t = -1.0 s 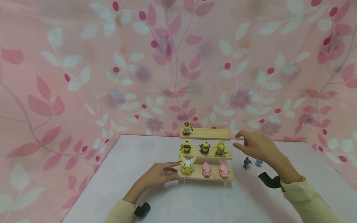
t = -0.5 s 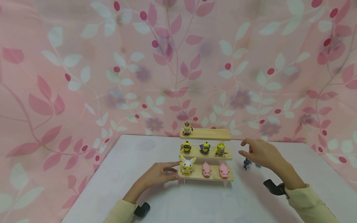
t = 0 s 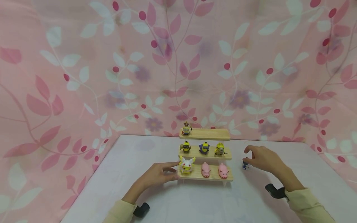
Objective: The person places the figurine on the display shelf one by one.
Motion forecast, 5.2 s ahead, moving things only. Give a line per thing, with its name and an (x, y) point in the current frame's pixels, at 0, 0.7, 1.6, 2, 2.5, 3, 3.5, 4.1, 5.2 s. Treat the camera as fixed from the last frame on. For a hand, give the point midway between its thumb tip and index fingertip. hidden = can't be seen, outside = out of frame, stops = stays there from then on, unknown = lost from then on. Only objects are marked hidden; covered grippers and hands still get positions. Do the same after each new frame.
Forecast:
black and white Kuromi figurine: (245, 165) (246, 164) (247, 162) (249, 157) (249, 151) (245, 144) (235, 136) (223, 129) (209, 126)
right hand: (244, 160) (247, 165) (248, 166) (249, 162) (249, 154) (244, 147) (235, 139) (223, 133) (208, 129)

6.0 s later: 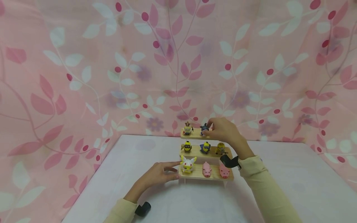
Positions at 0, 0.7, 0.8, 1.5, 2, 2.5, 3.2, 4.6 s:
right hand: (204, 132) (204, 131) (205, 131) (212, 135) (219, 138) (224, 141) (235, 146) (253, 160)

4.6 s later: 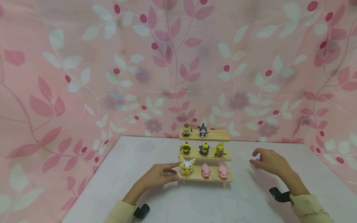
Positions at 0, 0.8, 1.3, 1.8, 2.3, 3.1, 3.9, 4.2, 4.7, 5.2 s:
small lavender figurine: hidden (258, 164) (259, 163) (260, 161) (259, 156) (250, 145) (234, 134) (229, 132) (222, 130) (220, 131)
right hand: (252, 161) (257, 163) (258, 166) (259, 164) (257, 158) (248, 148) (233, 137) (227, 135) (221, 133) (218, 133)

